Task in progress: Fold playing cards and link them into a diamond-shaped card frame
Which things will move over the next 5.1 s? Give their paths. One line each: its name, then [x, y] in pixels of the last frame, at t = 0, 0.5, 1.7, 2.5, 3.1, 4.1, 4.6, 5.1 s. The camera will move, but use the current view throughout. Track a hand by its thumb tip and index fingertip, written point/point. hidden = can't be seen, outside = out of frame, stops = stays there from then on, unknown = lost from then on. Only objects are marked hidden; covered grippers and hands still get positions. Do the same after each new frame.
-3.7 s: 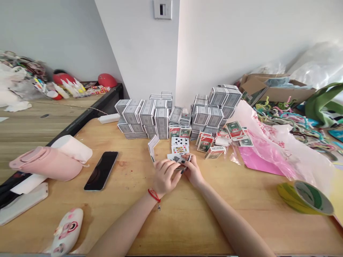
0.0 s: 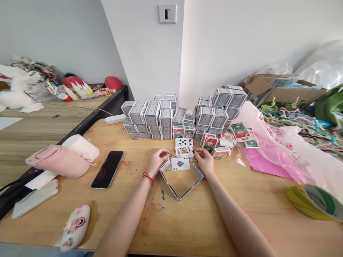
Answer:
linked chain of folded playing cards: [181, 181] [184, 187] stops
ace of spades playing card: [181, 164] [180, 166] [181, 151] [182, 154] stops
left hand: [170, 155]/[169, 153] [179, 166]/[174, 162] [177, 152]/[173, 155] [177, 154]/[175, 157] [177, 153]/[175, 157] stops
right hand: [195, 152]/[195, 151] [189, 151]/[193, 150] [188, 152]/[190, 155] [188, 152]/[189, 157] stops

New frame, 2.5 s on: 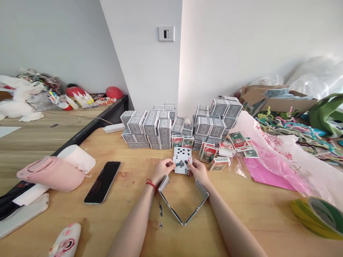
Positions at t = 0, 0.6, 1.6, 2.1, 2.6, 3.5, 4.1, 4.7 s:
left hand: [176, 164]/[174, 168] [176, 164]/[174, 168] [175, 163]/[173, 169] [175, 163]/[174, 169] [174, 162]/[173, 168] [178, 165]/[180, 165] stops

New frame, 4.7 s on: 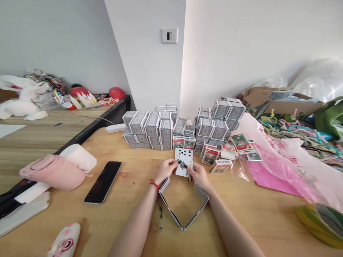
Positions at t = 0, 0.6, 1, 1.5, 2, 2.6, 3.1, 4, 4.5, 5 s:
left hand: [181, 163]/[180, 166] [182, 168]/[181, 167] [180, 166]/[180, 169] [181, 165]/[179, 170] [181, 165]/[178, 171] [181, 164]/[177, 172] [181, 165]/[179, 172] [180, 164]/[177, 174] [179, 165]/[178, 173] [180, 165]/[177, 171]

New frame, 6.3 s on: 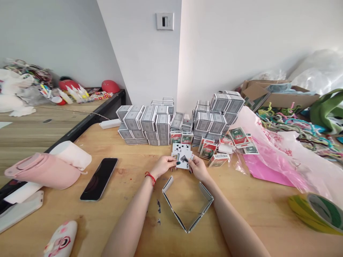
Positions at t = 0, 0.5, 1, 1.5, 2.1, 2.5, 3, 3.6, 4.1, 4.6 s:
left hand: [180, 163]/[177, 167] [179, 163]/[175, 167] [178, 163]/[174, 167] [180, 162]/[175, 169] [177, 158]/[174, 166] [178, 161]/[178, 167] [184, 164]/[189, 158] [176, 159]/[179, 155] [180, 161]/[183, 160] [178, 159]/[180, 160]
right hand: [187, 159]/[187, 162] [186, 160]/[187, 164] [186, 159]/[187, 164] [187, 158]/[186, 160] [185, 159]/[185, 164] [186, 159]/[184, 163] [188, 158]/[186, 162] [186, 158]/[185, 154] [186, 158]/[186, 160] [187, 157]/[186, 156]

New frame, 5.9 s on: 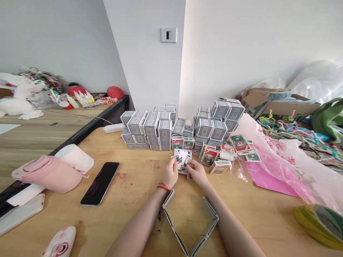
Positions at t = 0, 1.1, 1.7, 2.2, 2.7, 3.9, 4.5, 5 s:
ace of spades playing card: [182, 160] [189, 163] [186, 160] [179, 156] [183, 160] [176, 161] [178, 160] [182, 164]
left hand: [177, 161]/[180, 159] [186, 168]/[192, 159] [183, 165]/[186, 156] [177, 159]/[181, 160] [181, 161]/[183, 166] [183, 163]/[182, 160] [182, 163]/[182, 160] [177, 162]/[177, 155]
right hand: [186, 164]/[185, 165] [187, 164]/[186, 167] [185, 163]/[185, 167] [187, 161]/[186, 166] [187, 163]/[187, 169] [180, 169]/[183, 179] [181, 168]/[186, 177] [185, 166]/[184, 159]

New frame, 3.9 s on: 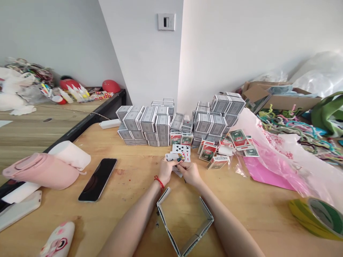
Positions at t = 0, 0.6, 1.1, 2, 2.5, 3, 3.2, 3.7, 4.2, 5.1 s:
ace of spades playing card: [174, 157] [176, 156] [180, 160] [180, 160] [181, 160] [181, 162] [181, 163] [181, 163] [182, 166] [181, 170]
left hand: [181, 159]/[181, 156] [181, 159]/[181, 156] [176, 158]/[176, 151] [176, 158]/[176, 150] [176, 159]/[176, 150] [177, 159]/[177, 152] [176, 159]/[176, 154] [176, 159]/[178, 154] [176, 160]/[179, 160] [176, 163]/[180, 165]
right hand: [178, 165]/[181, 175] [179, 164]/[184, 173] [183, 162]/[182, 155] [184, 159]/[183, 152] [184, 159]/[182, 154] [186, 158]/[183, 157] [185, 159]/[183, 158] [186, 160]/[183, 156] [187, 161]/[185, 160] [184, 162]/[182, 162]

